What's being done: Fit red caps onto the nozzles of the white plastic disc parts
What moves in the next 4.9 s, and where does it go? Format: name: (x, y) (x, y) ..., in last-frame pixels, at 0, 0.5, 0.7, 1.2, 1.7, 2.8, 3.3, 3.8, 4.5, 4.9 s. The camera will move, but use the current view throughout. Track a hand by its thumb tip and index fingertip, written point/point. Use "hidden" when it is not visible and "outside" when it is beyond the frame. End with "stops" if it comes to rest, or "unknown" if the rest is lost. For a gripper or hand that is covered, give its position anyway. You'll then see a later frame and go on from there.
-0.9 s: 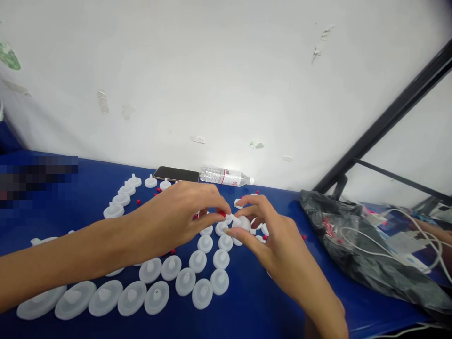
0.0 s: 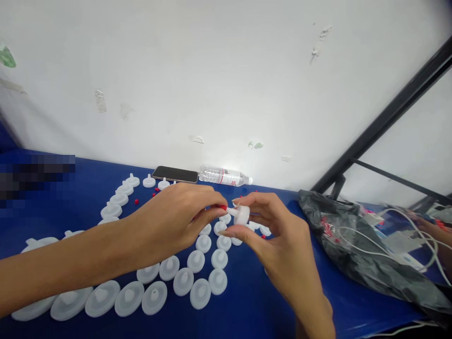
white plastic disc with nozzle: (242, 215) (244, 216) (242, 218) (243, 245) (252, 263) stops
white plastic disc with nozzle: (224, 242) (224, 242) (224, 242) (224, 242) (224, 242) (233, 237) (229, 232) (232, 228) (232, 221) (238, 219)
small red cap: (224, 208) (224, 207) (223, 209) (239, 236) hidden hidden hidden hidden hidden hidden
small red cap: hidden hidden hidden hidden hidden hidden (218, 225) (224, 221) (223, 212) hidden
left hand: (223, 205)/(225, 214) (215, 208)/(208, 230) (216, 208)/(203, 231) (189, 212)/(186, 221) (180, 220)/(184, 222) (184, 216)/(186, 223) (219, 227)/(223, 233) (225, 220)/(230, 227) (221, 212)/(224, 217) (223, 211)/(205, 230)
right hand: (224, 225)/(238, 207) (236, 223)/(237, 200) (235, 222)/(234, 203) (241, 248)/(236, 240) (240, 232)/(233, 231) (237, 228)/(234, 237) (224, 233)/(221, 221) (225, 227)/(222, 215) (228, 229)/(224, 201) (226, 228)/(229, 203)

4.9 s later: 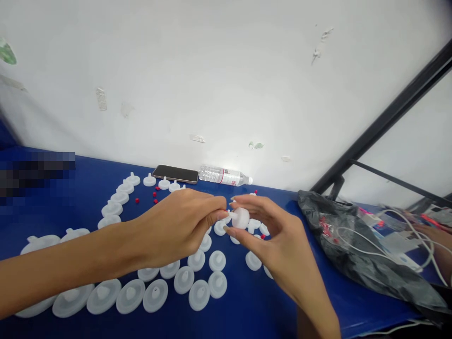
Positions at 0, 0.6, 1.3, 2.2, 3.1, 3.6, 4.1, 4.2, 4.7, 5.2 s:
white plastic disc with nozzle: (240, 218) (236, 221) (236, 240) (241, 254) stops
white plastic disc with nozzle: (225, 216) (225, 216) (225, 216) (225, 216) (235, 215) (234, 218) (234, 221) (234, 221) (236, 216) (231, 222)
small red cap: hidden hidden (235, 229) hidden (246, 247) stops
small red cap: hidden hidden hidden hidden hidden hidden hidden hidden (198, 223) (225, 210)
left hand: (225, 210)/(207, 229) (213, 213)/(199, 232) (186, 215)/(181, 227) (166, 225)/(172, 234) (176, 216)/(174, 223) (192, 207)/(194, 214) (176, 249)/(177, 258) (177, 250)/(177, 258) (193, 228)/(193, 229) (229, 211)/(228, 215)
right hand: (228, 227)/(231, 202) (223, 227)/(222, 207) (232, 234)/(230, 237) (244, 230)/(227, 209) (243, 209)/(234, 203) (238, 209)/(228, 196) (232, 211)/(229, 217) (232, 212)/(228, 217) (228, 223)/(226, 206) (220, 229)/(225, 197)

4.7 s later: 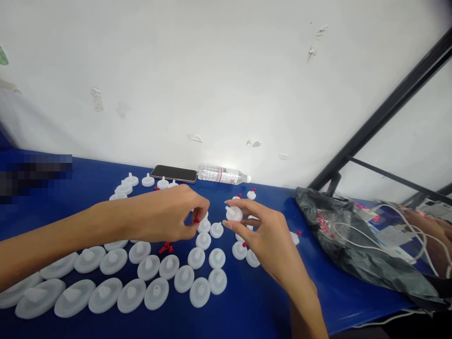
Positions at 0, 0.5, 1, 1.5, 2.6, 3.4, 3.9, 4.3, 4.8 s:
white plastic disc with nozzle: (234, 214) (230, 220) (233, 217) (228, 217) (243, 208) hidden hidden (254, 220) (254, 220)
white plastic disc with nozzle: (217, 230) (217, 230) (217, 230) (217, 230) (217, 230) (217, 227) (218, 222) (208, 231) (200, 245)
small red cap: (197, 222) (223, 209) (221, 208) hidden (240, 202) hidden hidden (258, 215) (258, 215)
left hand: (192, 227)/(192, 228) (227, 210)/(226, 213) (222, 206)/(223, 212) (204, 207)/(205, 223) (177, 216)/(176, 225) (164, 244)/(166, 253) (165, 233)/(176, 234) (164, 229)/(182, 226) (167, 244)/(187, 243)
right hand: (227, 221)/(224, 204) (218, 227)/(223, 196) (222, 225)/(225, 197) (221, 227)/(217, 199) (237, 205)/(239, 205) (221, 226)/(221, 230) (220, 216)/(220, 221) (204, 236)/(205, 235) (183, 270)/(191, 239)

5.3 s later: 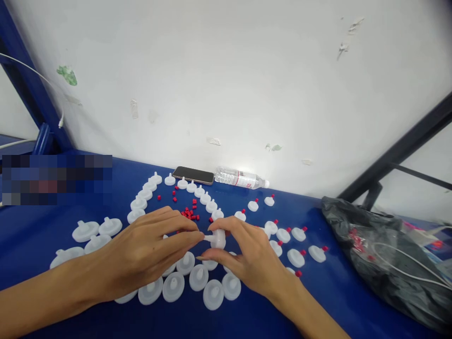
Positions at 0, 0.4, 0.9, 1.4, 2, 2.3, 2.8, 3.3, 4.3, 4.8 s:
white plastic disc with nozzle: (218, 239) (216, 242) (213, 239) (235, 224) (251, 213) (241, 229) stops
white plastic disc with nozzle: (218, 242) (218, 242) (218, 242) (218, 242) (218, 242) (218, 242) (217, 242) (231, 221) (216, 238) (213, 238)
small red cap: hidden hidden hidden hidden (246, 208) (241, 225) hidden hidden hidden (245, 221)
small red cap: hidden hidden hidden hidden hidden hidden hidden (205, 220) (202, 228) (201, 231)
right hand: (199, 259)/(208, 231) (199, 256)/(203, 236) (201, 248)/(198, 223) (203, 242)/(194, 225) (241, 209)/(245, 212) (235, 229)/(238, 229) (219, 243)/(219, 240) (230, 218)/(225, 221) (198, 258)/(201, 228) (202, 250)/(203, 207)

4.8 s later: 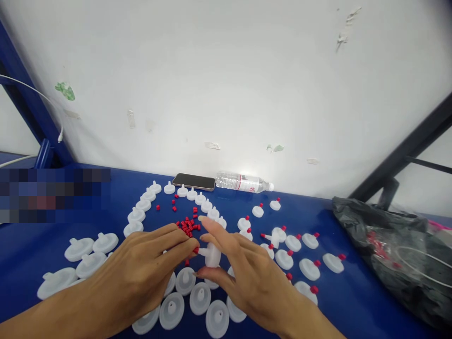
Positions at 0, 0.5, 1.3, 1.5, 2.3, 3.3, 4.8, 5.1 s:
white plastic disc with nozzle: (212, 255) (245, 230) (273, 209) (265, 216) hidden (258, 230) stops
white plastic disc with nozzle: (221, 238) (221, 238) (221, 238) (221, 238) (217, 241) (212, 257) (207, 262) (203, 262)
small red cap: (196, 250) (233, 225) (265, 203) (265, 208) hidden (264, 223) stops
small red cap: hidden hidden hidden hidden (192, 243) hidden (193, 254) (211, 241)
right hand: (201, 269)/(199, 220) (210, 256)/(189, 226) (262, 204)/(261, 204) (262, 210)/(261, 213) (224, 242)/(219, 235) (205, 260)/(206, 255) (205, 269)/(189, 246) (206, 267)/(184, 264)

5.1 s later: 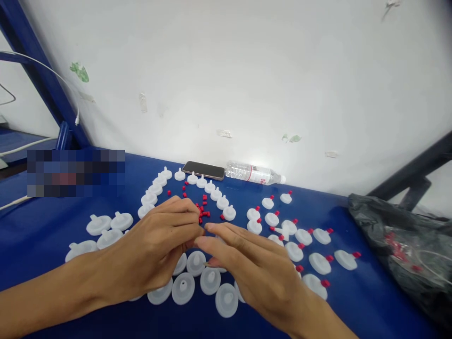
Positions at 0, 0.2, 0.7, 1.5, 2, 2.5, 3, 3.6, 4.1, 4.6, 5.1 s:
white plastic disc with nozzle: (218, 244) (215, 244) (272, 206) hidden hidden hidden hidden hidden hidden (260, 216) (260, 216)
white plastic disc with nozzle: (229, 214) (229, 214) (229, 214) (229, 214) (234, 221) (232, 229) (230, 228) (235, 230) (228, 239) (228, 243) (223, 248)
small red cap: (222, 226) (234, 220) (262, 203) hidden hidden hidden hidden hidden hidden (263, 210) (263, 210)
left hand: (188, 231)/(201, 247) (191, 233)/(201, 253) (190, 217)/(213, 203) (195, 223)/(202, 223) (194, 228)/(205, 229) (193, 230)/(203, 236) (192, 230)/(198, 237) (197, 228)/(212, 228) (195, 237)/(218, 237) (202, 235)/(216, 228) (195, 232)/(207, 239)
right hand: (219, 250)/(197, 245) (218, 251)/(195, 243) (261, 203)/(258, 203) (238, 221)/(234, 216) (243, 219)/(230, 215) (236, 224)/(231, 225) (236, 226)/(233, 228) (227, 235)/(227, 225) (213, 255)/(222, 229) (214, 255)/(216, 238) (217, 249)/(210, 233)

